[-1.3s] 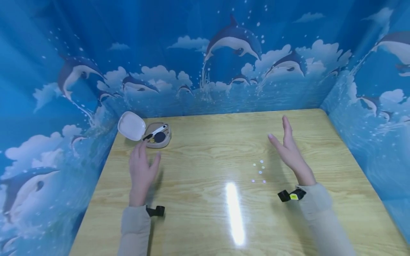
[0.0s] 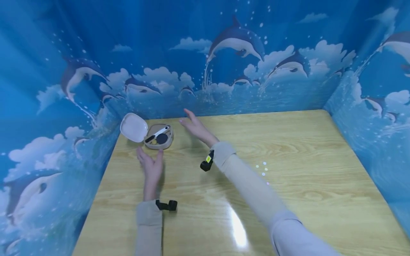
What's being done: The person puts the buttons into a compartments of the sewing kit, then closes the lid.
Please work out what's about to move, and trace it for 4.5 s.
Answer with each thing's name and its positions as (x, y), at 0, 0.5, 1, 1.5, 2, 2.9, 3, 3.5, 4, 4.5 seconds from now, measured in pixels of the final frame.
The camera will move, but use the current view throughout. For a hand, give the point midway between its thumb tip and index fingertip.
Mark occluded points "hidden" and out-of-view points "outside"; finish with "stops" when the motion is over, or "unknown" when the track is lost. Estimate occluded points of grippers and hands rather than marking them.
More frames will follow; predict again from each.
sewing kit box with white hinged lid: (153, 134) (153, 134) (152, 134) (151, 133) (152, 133) (162, 136) (163, 136) (173, 136) (185, 137) (196, 139)
left hand: (147, 147) (148, 148) (149, 143) (150, 141) (150, 142) (157, 143) (158, 143) (167, 143) (176, 143) (185, 144)
right hand: (181, 113) (171, 130) (168, 132) (168, 132) (168, 134) (181, 135) (183, 135) (190, 135) (200, 135) (210, 141)

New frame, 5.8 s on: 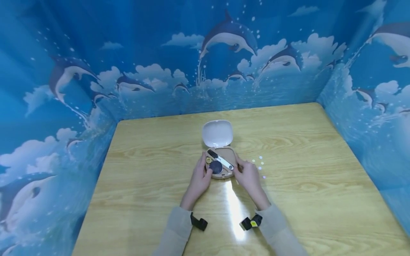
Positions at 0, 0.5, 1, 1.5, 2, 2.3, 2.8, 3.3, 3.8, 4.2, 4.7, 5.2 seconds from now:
left hand: (206, 160) (209, 165) (214, 169) stops
right hand: (235, 161) (239, 167) (256, 155) (272, 144) (275, 143) (273, 145) (266, 151) (262, 155) (260, 156) stops

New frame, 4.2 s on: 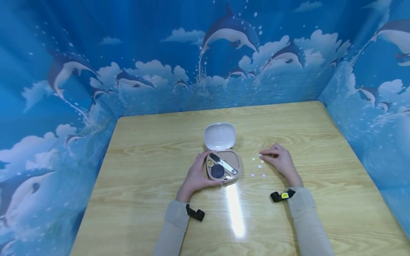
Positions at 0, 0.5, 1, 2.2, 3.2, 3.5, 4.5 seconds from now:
small white button: (260, 156) (260, 155) (260, 156) (259, 149) (234, 146) (227, 149) (223, 154)
right hand: (261, 155) (261, 156) (261, 157) (261, 149) (234, 147) (226, 151) (222, 155)

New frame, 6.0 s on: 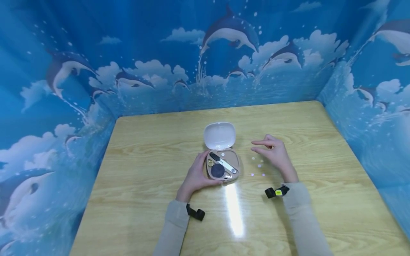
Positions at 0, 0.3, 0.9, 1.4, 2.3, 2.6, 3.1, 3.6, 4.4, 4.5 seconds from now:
small pale yellow button: (261, 161) (261, 161) (261, 161) (261, 161) (261, 160) (261, 160) (261, 160) (260, 158) (250, 152) (248, 151)
right hand: (253, 146) (259, 150) (264, 158) (262, 161) (262, 161) (261, 161) (262, 161) (261, 158) (250, 152) (248, 151)

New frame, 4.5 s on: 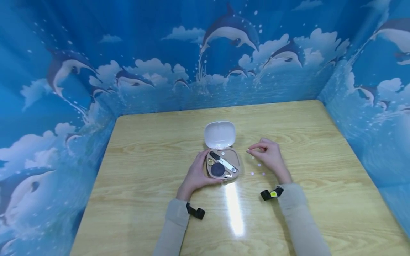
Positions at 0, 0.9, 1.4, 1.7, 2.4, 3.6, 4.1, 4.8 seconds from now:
small pale yellow button: (248, 150) (229, 151) stops
right hand: (248, 150) (228, 152) (227, 153) (226, 153) (233, 148) (256, 152) (254, 157) (253, 158)

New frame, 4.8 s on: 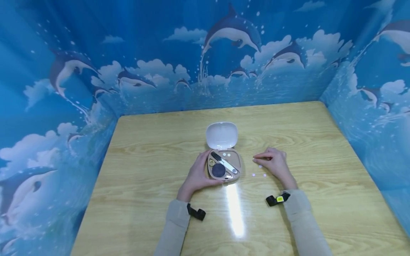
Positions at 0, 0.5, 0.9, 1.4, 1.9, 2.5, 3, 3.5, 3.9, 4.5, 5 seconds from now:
small pale yellow button: (254, 159) (254, 159) (254, 159) (254, 159) (253, 157) (244, 152) (235, 153) (232, 156) stops
right hand: (254, 159) (254, 159) (254, 159) (255, 159) (253, 156) (244, 152) (235, 154) (232, 156) (231, 156) (233, 154) (238, 151)

